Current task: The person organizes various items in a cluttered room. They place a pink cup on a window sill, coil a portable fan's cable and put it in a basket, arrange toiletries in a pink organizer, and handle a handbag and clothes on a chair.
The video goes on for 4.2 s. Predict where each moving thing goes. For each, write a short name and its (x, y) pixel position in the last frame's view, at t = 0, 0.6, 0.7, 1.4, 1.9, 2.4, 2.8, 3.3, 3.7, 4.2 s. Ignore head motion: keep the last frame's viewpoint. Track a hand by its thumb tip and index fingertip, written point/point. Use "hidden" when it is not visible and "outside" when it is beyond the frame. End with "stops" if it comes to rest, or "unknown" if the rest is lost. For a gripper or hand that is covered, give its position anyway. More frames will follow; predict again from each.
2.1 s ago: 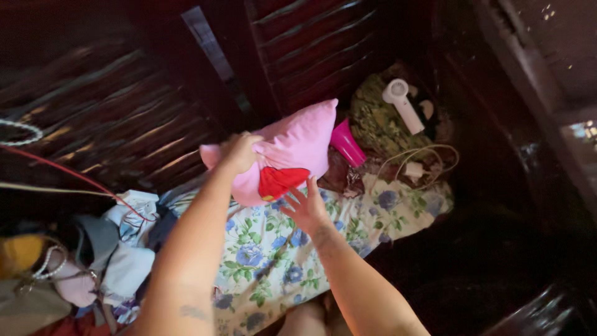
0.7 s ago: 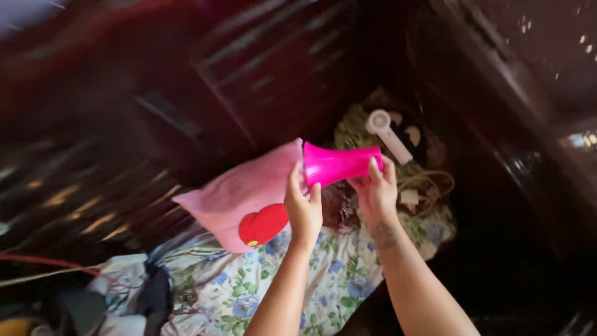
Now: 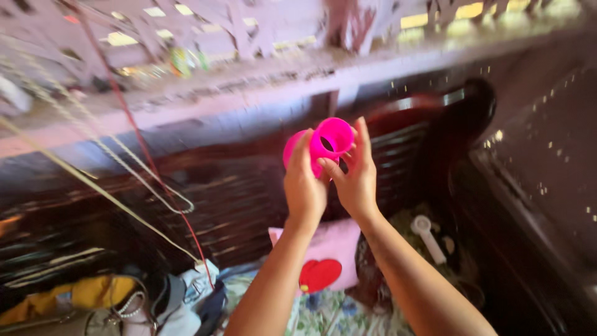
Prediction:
bright pink flared cup: (322, 146) (263, 55) (259, 48) (267, 41) (329, 29) (327, 34) (328, 36) hidden hidden hidden
left hand: (326, 162)/(307, 132) (260, 71)/(233, 27) (257, 72)/(234, 28) (264, 74)/(246, 45) (317, 74)/(321, 51) (311, 93)/(304, 59) (340, 110)/(337, 91) (389, 220)/(390, 210) (400, 259)/(399, 252) (422, 258)/(413, 248)
right hand: (320, 160)/(356, 121) (259, 69)/(280, 36) (255, 59)/(275, 28) (271, 69)/(287, 27) (329, 66)/(342, 43) (332, 81)/(337, 67) (374, 98)/(380, 89) (438, 229)/(441, 224) (438, 270)/(447, 263) (429, 259)/(438, 253)

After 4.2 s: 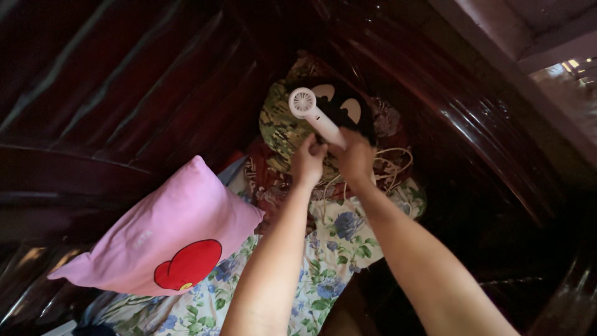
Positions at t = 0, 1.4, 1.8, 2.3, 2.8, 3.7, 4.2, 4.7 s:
white handheld fan: (314, 116) (329, 207) (353, 263) outside hidden hidden hidden hidden
white charger with cream cable: (384, 170) (386, 176) (407, 225) outside outside outside outside outside
left hand: (326, 145)/(312, 134) (346, 218)/(334, 207) (368, 273)/(354, 250) outside unknown
right hand: (333, 145)/(344, 128) (364, 177)/(359, 168) (413, 252)/(419, 253) outside outside outside outside outside

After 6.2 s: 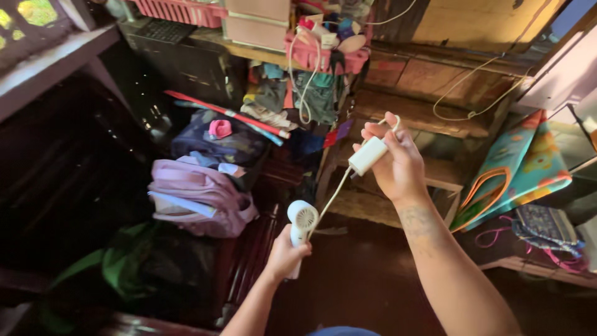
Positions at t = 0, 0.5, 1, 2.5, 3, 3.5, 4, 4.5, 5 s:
white handheld fan: (299, 233) (329, 133) (296, 84) (270, 93) (266, 98) (287, 116) (267, 100) (271, 106) (273, 93)
white charger with cream cable: (364, 159) (335, 165) (310, 126) (286, 80) (295, 83) (292, 80) (316, 116) (301, 54) (290, 75)
left hand: (308, 246)/(306, 233) (331, 152)/(327, 135) (300, 98)/(299, 91) (282, 97)/(281, 93) (277, 101)/(271, 96) (295, 125)/(291, 118) (279, 109)/(279, 101) (285, 111)/(284, 107) (285, 95)/(288, 87)
right hand: (391, 134)/(387, 116) (331, 151)/(325, 145) (309, 108)/(302, 119) (288, 77)/(285, 70) (307, 55)/(299, 57) (287, 84)/(288, 68) (303, 104)/(301, 117) (318, 31)/(306, 28) (290, 76)/(282, 70)

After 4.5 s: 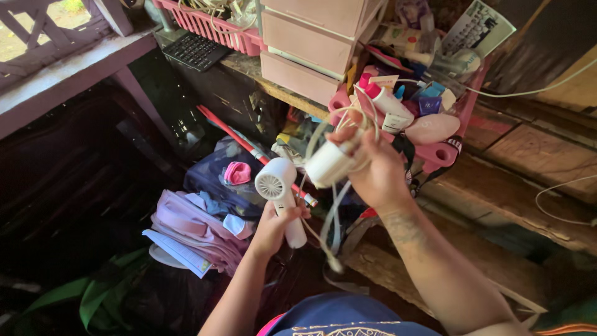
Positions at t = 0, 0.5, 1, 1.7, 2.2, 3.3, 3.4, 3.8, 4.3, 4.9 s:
white handheld fan: (283, 198) (278, 200) (293, 204) (276, 123) (216, 108) (189, 125) (176, 130) (112, 111) (82, 115) (142, 92)
white charger with cream cable: (332, 161) (314, 174) (326, 165) (352, 121) (276, 137) (266, 143) (255, 141) (218, 131) (193, 129) (234, 104)
small white charger with white cable: (364, 107) (364, 107) (364, 107) (412, 140) (301, 149) (312, 138) (307, 132) (272, 124) (278, 109) (341, 38)
left hand: (299, 211)/(301, 199) (294, 212)/(306, 191) (304, 225)/(319, 190) (296, 138)/(301, 107) (239, 125)/(246, 110) (228, 134)/(220, 127) (218, 132)/(209, 122) (171, 124)/(149, 108) (132, 120)/(119, 111) (185, 98)/(169, 88)
right hand: (369, 134)/(352, 119) (314, 175)/(307, 156) (330, 167)/(320, 162) (374, 73)/(364, 88) (272, 96)/(266, 92) (339, 178)/(331, 143) (346, 192)/(335, 153) (322, 146)/(320, 102) (317, 107)/(318, 106) (383, 9)/(389, 2)

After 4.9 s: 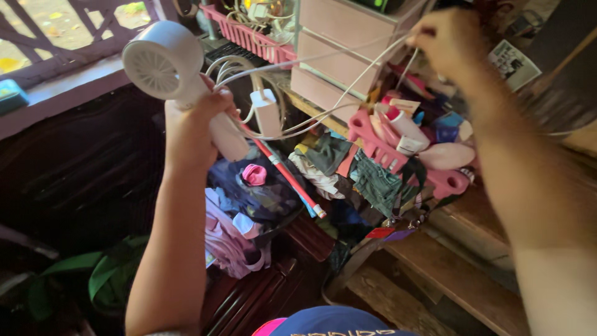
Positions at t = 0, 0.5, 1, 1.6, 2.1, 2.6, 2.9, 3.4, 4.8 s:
white handheld fan: (188, 88) (254, 45) (349, 30) (361, 71) (379, 82) (384, 74) (355, 53) (267, 24) (250, 54)
white charger with cream cable: (263, 108) (328, 70) (412, 55) (404, 92) (407, 109) (405, 107) (397, 80) (336, 56) (234, 17)
small white charger with white cable: (368, 63) (426, 49) (475, 56) (435, 78) (426, 110) (433, 124) (463, 66) (453, 107) hidden
left hand: (223, 98)/(211, 87) (290, 51)/(280, 44) (384, 35)/(379, 37) (390, 76)/(388, 73) (412, 93)/(407, 75) (404, 81)/(400, 68) (379, 60)/(375, 59) (277, 32)/(289, 24) (247, 56)/(252, 40)

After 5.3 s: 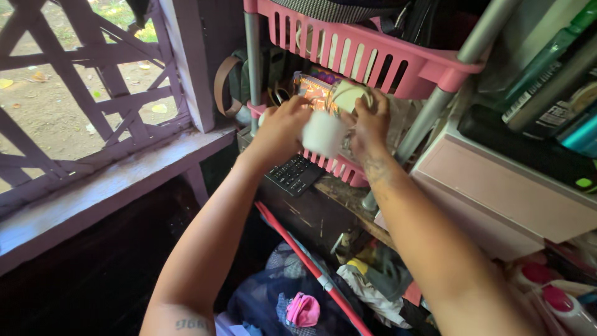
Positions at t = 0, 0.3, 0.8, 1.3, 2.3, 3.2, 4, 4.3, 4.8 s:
white handheld fan: (306, 129) (289, 112) (310, 97) (300, 93) (339, 83) (394, 120) hidden hidden hidden
white charger with cream cable: (349, 97) (328, 109) (340, 113) (333, 112) (307, 109) stops
small white charger with white cable: hidden hidden hidden hidden hidden outside outside (590, 255) outside
left hand: (306, 140)/(315, 113) (307, 122)/(299, 112) (326, 118)/(306, 104) (305, 107)/(293, 92) (364, 89)/(340, 89) (386, 142)/(380, 123) outside (536, 225)/(525, 216) outside
right hand: (356, 100)/(367, 90) (337, 113)/(347, 104) (340, 105)/(350, 96) (316, 138)/(325, 120) (365, 127)/(371, 110) (480, 220)/(465, 196) outside outside outside

